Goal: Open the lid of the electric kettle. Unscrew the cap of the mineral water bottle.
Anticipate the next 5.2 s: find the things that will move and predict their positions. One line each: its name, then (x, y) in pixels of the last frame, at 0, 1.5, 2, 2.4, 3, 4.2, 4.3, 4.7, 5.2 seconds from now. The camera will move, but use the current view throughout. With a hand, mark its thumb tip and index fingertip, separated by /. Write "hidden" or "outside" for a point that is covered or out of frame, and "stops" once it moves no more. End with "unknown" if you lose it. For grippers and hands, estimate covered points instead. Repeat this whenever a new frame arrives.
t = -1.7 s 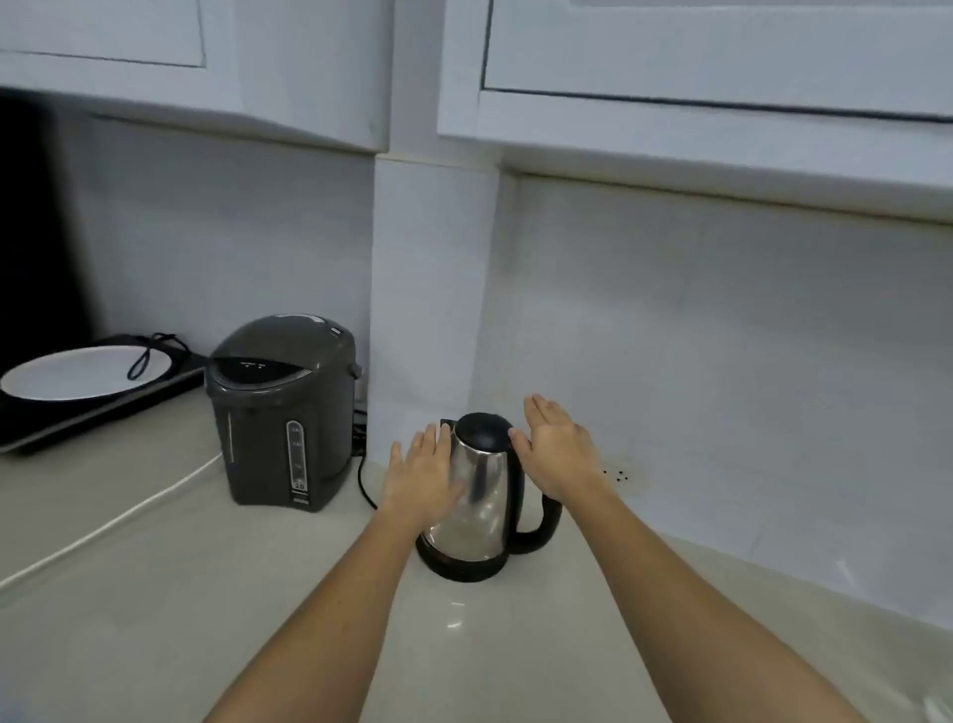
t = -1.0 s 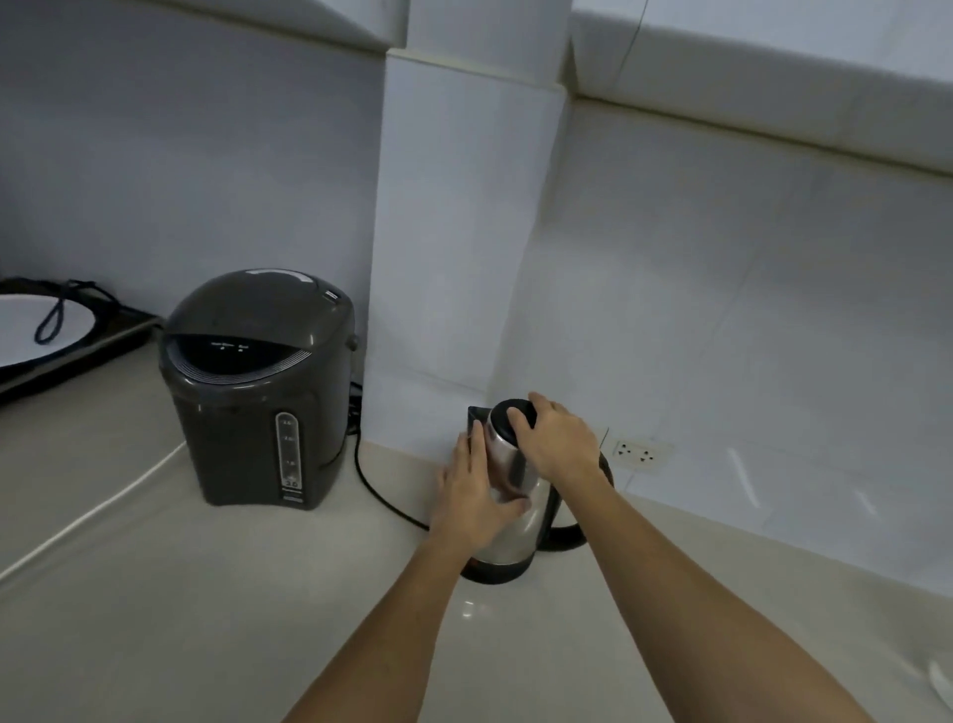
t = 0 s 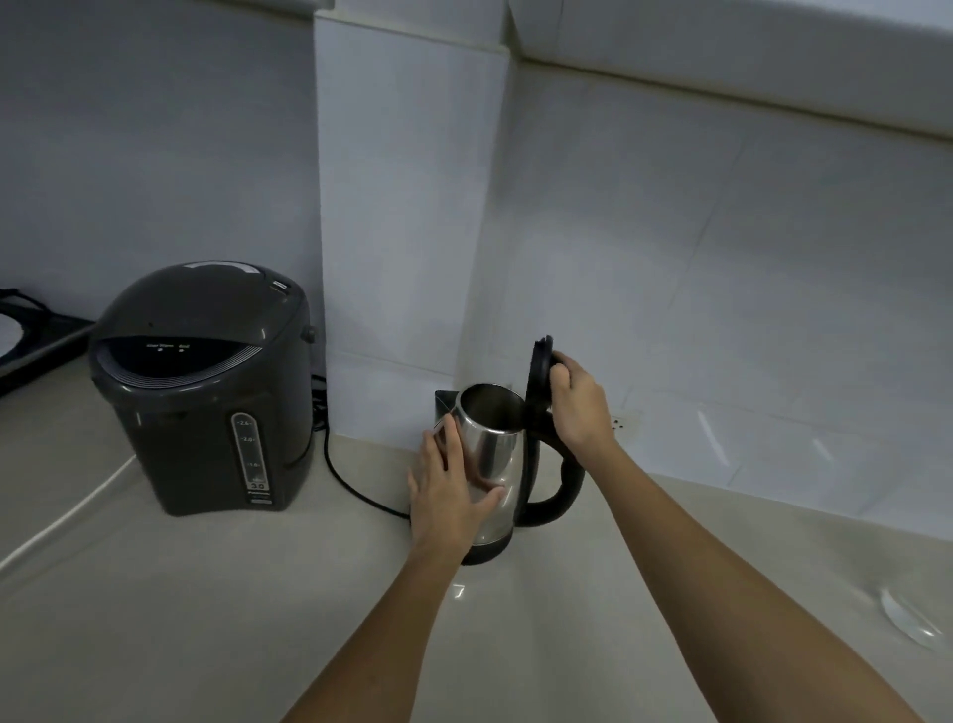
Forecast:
stainless steel electric kettle with black lid and handle: (488, 474) (511, 458) (680, 497) (748, 556) (746, 562) (752, 567) stops
clear plastic Singha water bottle: (914, 614) (914, 614) (914, 614) (914, 614) (914, 614) (914, 614) (914, 614) (914, 614) outside
left hand: (506, 482)/(438, 412) (535, 479)/(466, 404) (713, 536)/(651, 448) (782, 601)/(737, 515) (771, 606)/(732, 530) (846, 641)/(826, 562) (887, 663)/(881, 585) outside outside
right hand: (559, 369)/(537, 369) (597, 448)/(602, 455) (781, 487)/(777, 491) (843, 549)/(837, 549) (830, 558)/(831, 561) (926, 580)/(895, 544) outside/(941, 533) outside outside

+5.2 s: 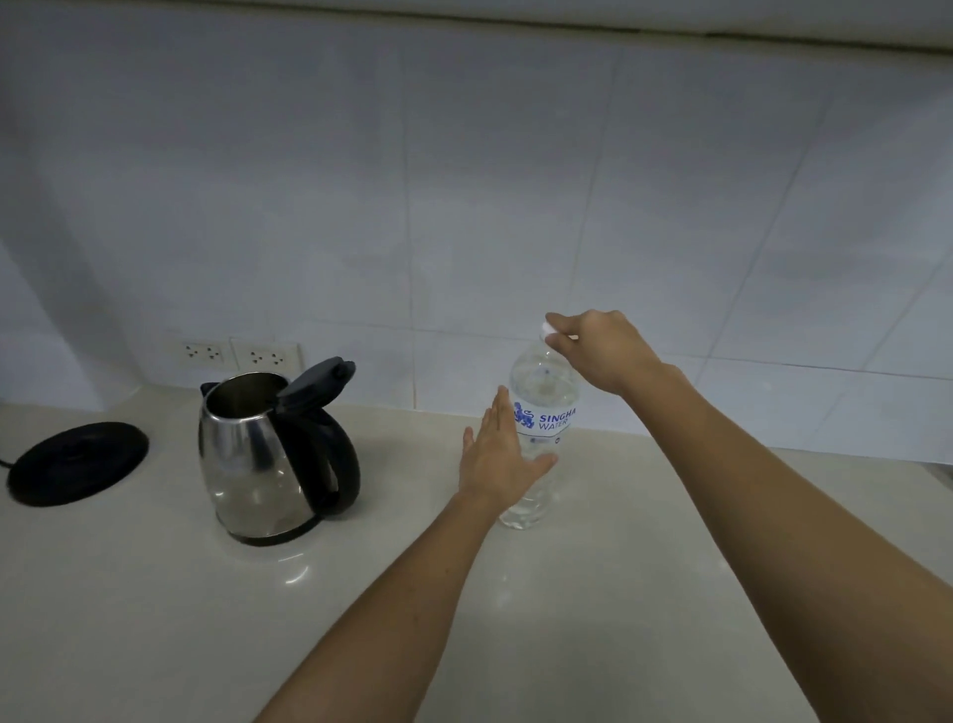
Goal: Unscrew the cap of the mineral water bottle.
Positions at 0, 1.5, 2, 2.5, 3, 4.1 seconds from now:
clear plastic Singha water bottle: (539, 428) (247, 518) (110, 557) (151, 539) (163, 533) (149, 529)
small white bottle cap: (552, 328) (187, 377) outside (3, 425) outside (291, 589)
left hand: (558, 450)/(497, 386) (238, 542)/(196, 459) (90, 587)/(46, 518) (110, 575)/(52, 507) (122, 575)/(61, 518) (130, 570)/(65, 530)
right hand: (554, 329)/(557, 327) (149, 394)/(194, 381) outside/(2, 434) outside outside (274, 604)/(293, 605)

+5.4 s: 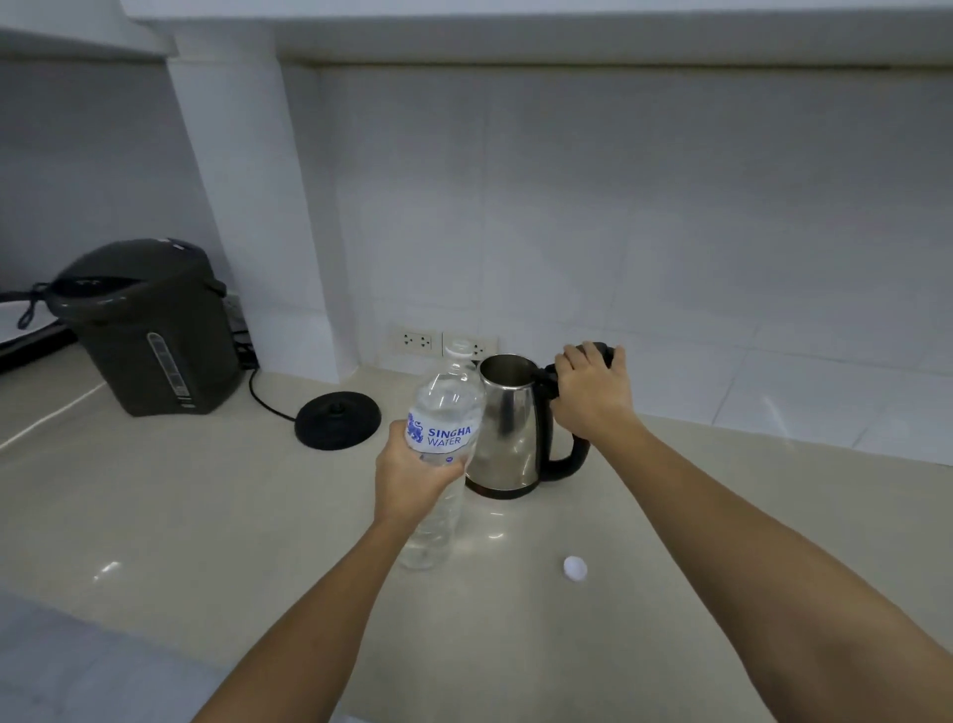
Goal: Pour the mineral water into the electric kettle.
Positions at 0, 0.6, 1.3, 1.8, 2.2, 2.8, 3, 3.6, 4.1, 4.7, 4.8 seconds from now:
clear plastic Singha water bottle: (441, 455) (386, 350) (381, 342) (377, 336) (373, 330) (370, 324) (368, 321) (366, 312) stops
left hand: (470, 459)/(430, 433) (408, 373)/(390, 336) (388, 361)/(389, 325) (387, 351)/(390, 313) (383, 346)/(386, 308) (377, 337)/(383, 303) (375, 334)/(382, 300) (374, 328)/(380, 293) (375, 325)/(379, 288) stops

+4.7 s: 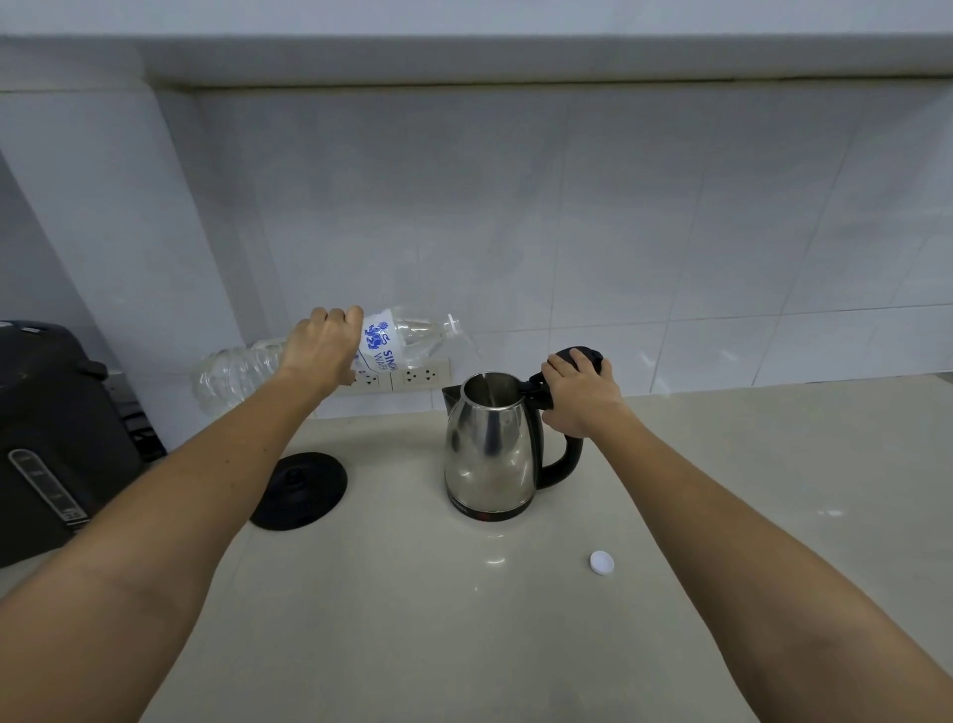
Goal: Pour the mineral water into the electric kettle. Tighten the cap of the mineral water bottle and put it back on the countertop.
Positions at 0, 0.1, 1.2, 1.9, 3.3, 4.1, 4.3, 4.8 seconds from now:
clear plastic Singha water bottle: (328, 356) (328, 356) (328, 362) (365, 383) (460, 480) stops
small white bottle cap: (602, 562) (602, 562) (602, 562) (602, 562) (589, 557) (507, 350) (478, 349) (454, 371)
left hand: (344, 375)/(340, 330) (343, 375)/(340, 330) (340, 377)/(342, 335) (387, 398)/(362, 356) (494, 493)/(433, 469) stops
right hand: (545, 409)/(545, 360) (545, 409)/(545, 360) (543, 408)/(545, 359) (544, 404)/(543, 358) (590, 560)/(581, 544) (497, 356)/(486, 342) (472, 358)/(457, 343) (448, 381)/(451, 367)

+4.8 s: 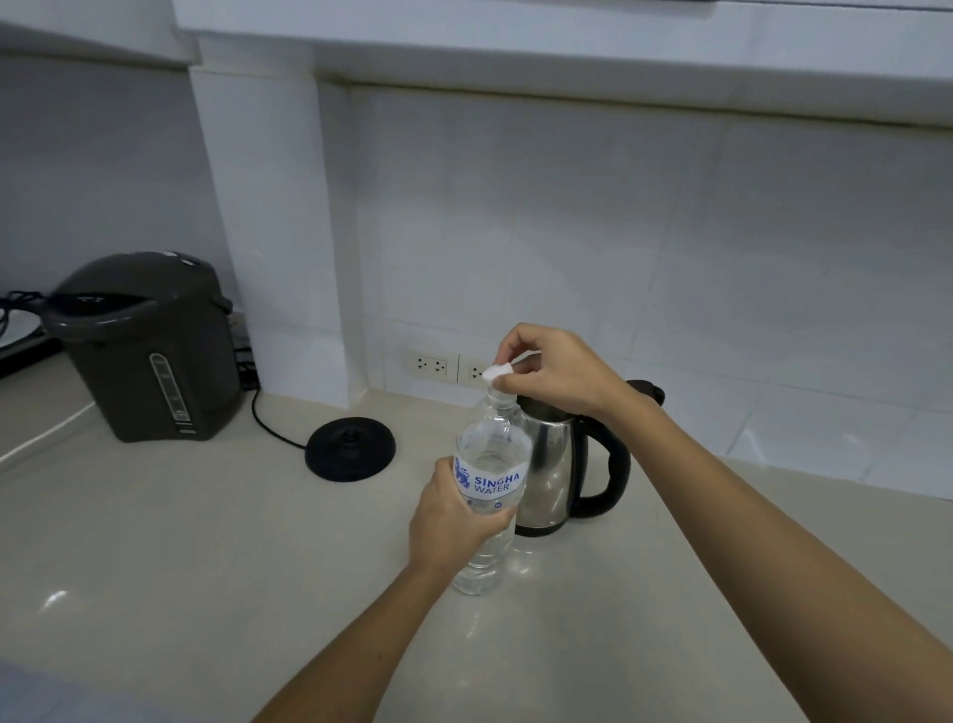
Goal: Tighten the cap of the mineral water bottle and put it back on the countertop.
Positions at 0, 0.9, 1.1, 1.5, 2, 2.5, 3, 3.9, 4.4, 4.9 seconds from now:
clear plastic Singha water bottle: (490, 487) (490, 489) (489, 487) (489, 487) (490, 488) (491, 489) (491, 487) (488, 486) (508, 492) (715, 487)
small white bottle cap: (497, 374) (505, 389) (503, 389) (497, 389) (498, 391) (498, 387) (499, 391) (505, 388) (531, 395) (766, 374)
left hand: (520, 509)/(467, 468) (518, 510)/(466, 468) (517, 510)/(464, 468) (517, 508)/(463, 465) (518, 509)/(463, 465) (518, 509)/(465, 465) (517, 509)/(463, 467) (482, 575)/(463, 513) (499, 590)/(481, 529) (702, 594)/(674, 529)
right hand: (494, 383)/(500, 371) (515, 391)/(480, 392) (514, 397)/(479, 394) (486, 400)/(509, 390) (502, 397)/(478, 388) (479, 393)/(509, 384) (498, 396)/(488, 387) (485, 429)/(504, 398) (491, 472)/(531, 411) (714, 453)/(752, 395)

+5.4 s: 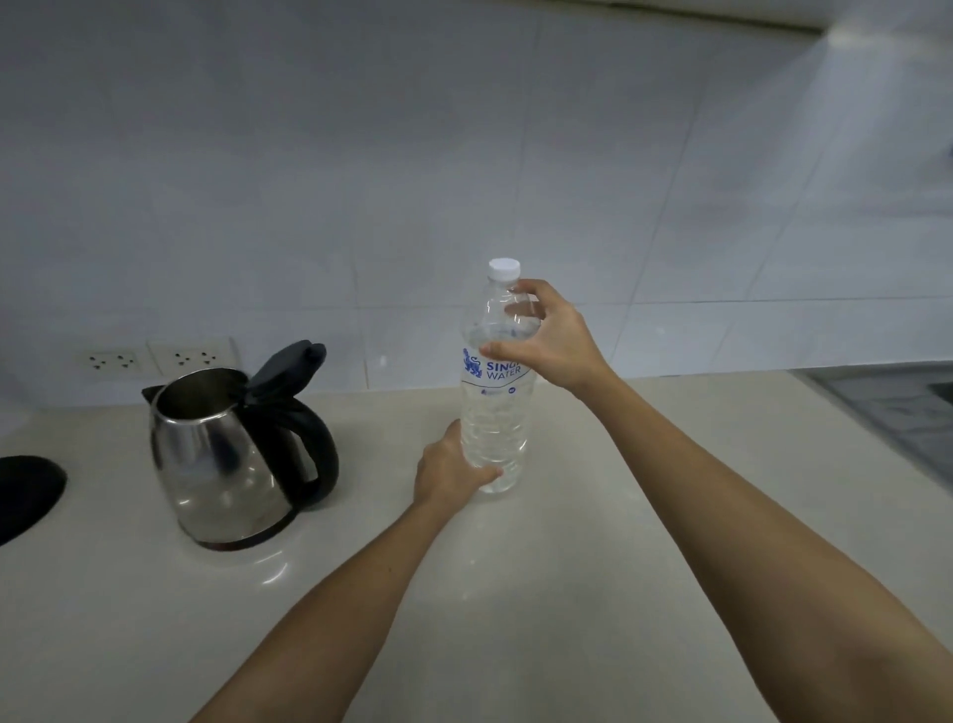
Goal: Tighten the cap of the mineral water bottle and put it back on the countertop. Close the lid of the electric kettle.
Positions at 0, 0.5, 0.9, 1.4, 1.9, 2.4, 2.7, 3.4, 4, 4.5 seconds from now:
left hand: (501, 471)/(472, 431) (500, 449)/(472, 419) (488, 443)/(477, 411) (401, 480)/(398, 451) (204, 500)/(164, 483) (221, 475)/(162, 410) (221, 473)/(162, 408) (216, 481)/(151, 412) (214, 482)/(149, 414) (207, 488)/(150, 416)
right hand: (482, 351)/(506, 290) (495, 349)/(516, 295) (493, 356)/(511, 299) (483, 366)/(530, 320) (288, 389)/(321, 346) (228, 352)/(274, 309) (150, 365)/(181, 324) (188, 361)/(222, 362) (176, 370)/(220, 361) (292, 428)/(310, 424)

